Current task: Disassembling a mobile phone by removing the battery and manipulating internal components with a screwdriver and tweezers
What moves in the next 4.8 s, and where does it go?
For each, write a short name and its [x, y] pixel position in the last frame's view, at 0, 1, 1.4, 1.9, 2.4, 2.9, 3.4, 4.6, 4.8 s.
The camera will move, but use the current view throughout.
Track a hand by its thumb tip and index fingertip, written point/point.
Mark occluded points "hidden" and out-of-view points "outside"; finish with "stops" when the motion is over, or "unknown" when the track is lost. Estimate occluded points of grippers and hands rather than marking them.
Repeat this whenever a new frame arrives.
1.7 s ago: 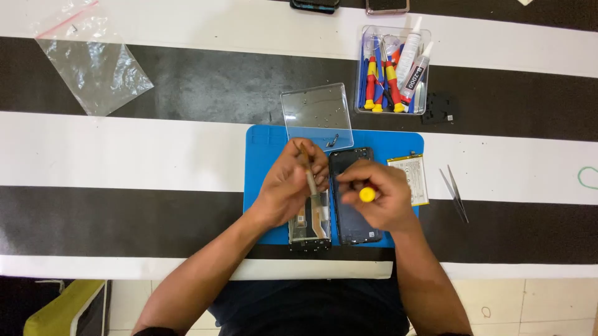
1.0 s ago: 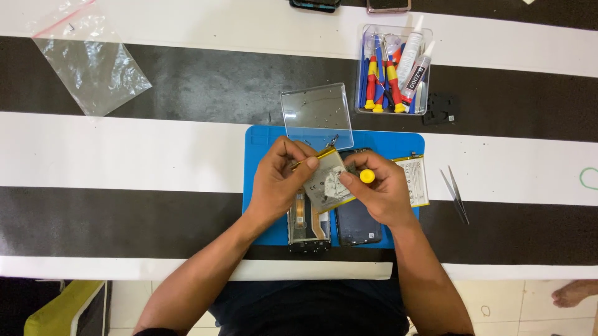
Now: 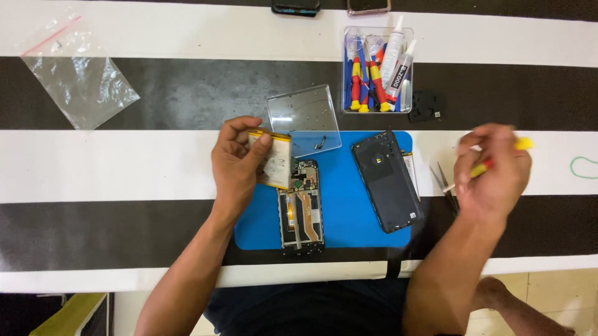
worn white battery with yellow edges: [270, 160] [259, 154] [230, 150] stops
white battery with green tab: [409, 175] [397, 184] [408, 190] [377, 209] [308, 207] [313, 203] [314, 209] [302, 226] [301, 227]
red and yellow screwdriver: [484, 167] [422, 191] [450, 207] [421, 221] [323, 227] [315, 234] [361, 226] [339, 241] [336, 244]
left hand: [268, 138]/[259, 124] [257, 133]/[248, 121] [227, 132]/[219, 117] [238, 129]/[238, 128] [311, 196]/[317, 178] [305, 201]/[311, 174] [305, 197]/[307, 168] [284, 231]/[280, 222] [287, 233]/[280, 222]
right hand: [503, 128]/[476, 135] [383, 194]/[419, 185] [422, 200]/[422, 190] [390, 219]/[394, 212] [307, 215]/[317, 214] [306, 222]/[312, 216] [328, 222]/[337, 208] [314, 246]/[329, 237] [313, 245]/[328, 239]

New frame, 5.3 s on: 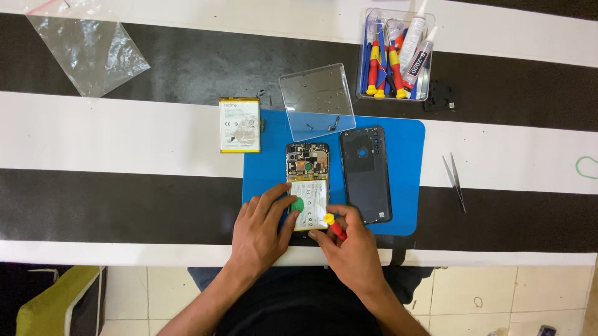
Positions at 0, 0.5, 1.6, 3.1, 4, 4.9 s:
red and yellow screwdriver: [336, 229] [332, 228] [331, 226] [356, 216] [353, 214] [354, 211]
left hand: [298, 213]/[291, 198] [298, 215]/[290, 195] [302, 218]/[298, 196] [305, 203]/[314, 179] stops
right hand: [311, 236]/[329, 211] [312, 234]/[330, 200] [313, 229]/[328, 206] [351, 211]/[341, 214] stops

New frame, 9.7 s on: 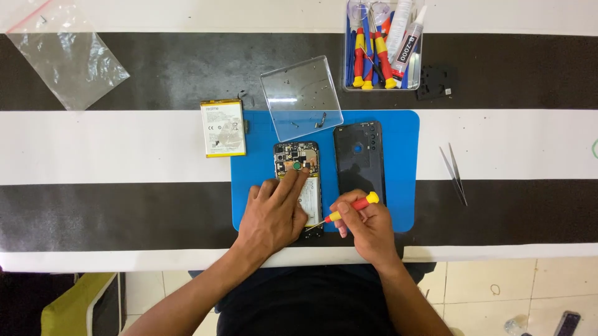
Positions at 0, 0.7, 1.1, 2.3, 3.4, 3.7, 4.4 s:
red and yellow screwdriver: [346, 210] [345, 210] [354, 212] [431, 107] stops
metal tweezers: [454, 175] [454, 175] [454, 175] [417, 185] [347, 167] stops
right hand: [343, 207]/[332, 212] [342, 206]/[331, 211] [350, 204]/[338, 213] [404, 195]/[408, 169] [327, 171]/[330, 166] [326, 170]/[330, 168] [329, 166]/[333, 170]

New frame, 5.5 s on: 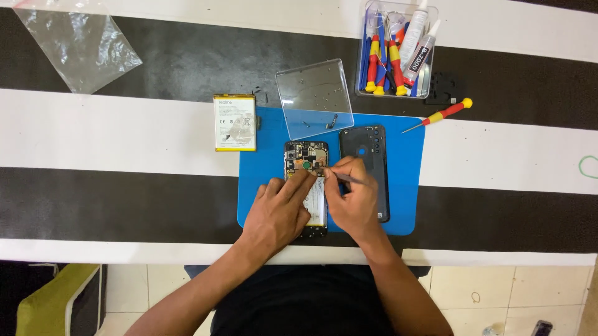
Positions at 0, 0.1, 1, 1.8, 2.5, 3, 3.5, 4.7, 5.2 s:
left hand: [297, 205]/[313, 176] [298, 205]/[312, 177] [299, 204]/[312, 175] [301, 200]/[313, 174] [299, 198]/[314, 176] [302, 194]/[313, 173] [299, 194]/[315, 175] stops

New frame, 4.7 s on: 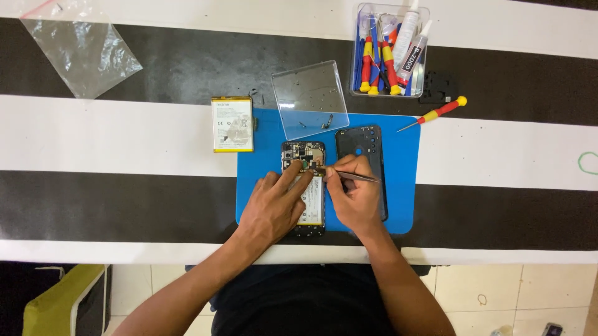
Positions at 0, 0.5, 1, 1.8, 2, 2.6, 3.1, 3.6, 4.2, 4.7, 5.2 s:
metal tweezers: [349, 175] [344, 175] [453, 157] [339, 170] [337, 164] [379, 150] [402, 155] stops
opened phone body: [304, 189] [304, 189] [304, 189] [304, 189] [304, 189] [304, 189] [303, 190] [305, 186] [310, 192] [321, 179] [321, 181]
black phone back cover: [362, 174] [362, 174] [362, 174] [362, 174] [362, 174] [362, 174] [362, 174] [362, 174] [377, 172] [391, 161] [391, 161]
left hand: [295, 193]/[311, 173] [294, 193]/[310, 175] [294, 193]/[309, 175] [297, 189]/[309, 178] [296, 189]/[309, 178] [293, 180]/[306, 168] [298, 170]/[302, 144] [293, 179]/[293, 143] [297, 202]/[273, 161] [304, 203]/[293, 155] [306, 205]/[295, 161]
right hand: [332, 166]/[332, 173] [327, 168]/[329, 175] [427, 158]/[434, 158] [354, 169]/[347, 164] [351, 166]/[349, 162] [389, 156]/[393, 152] [286, 248]/[325, 204] [281, 244]/[325, 195] [333, 230]/[322, 175] [346, 205]/[327, 162] [325, 201]/[314, 179]

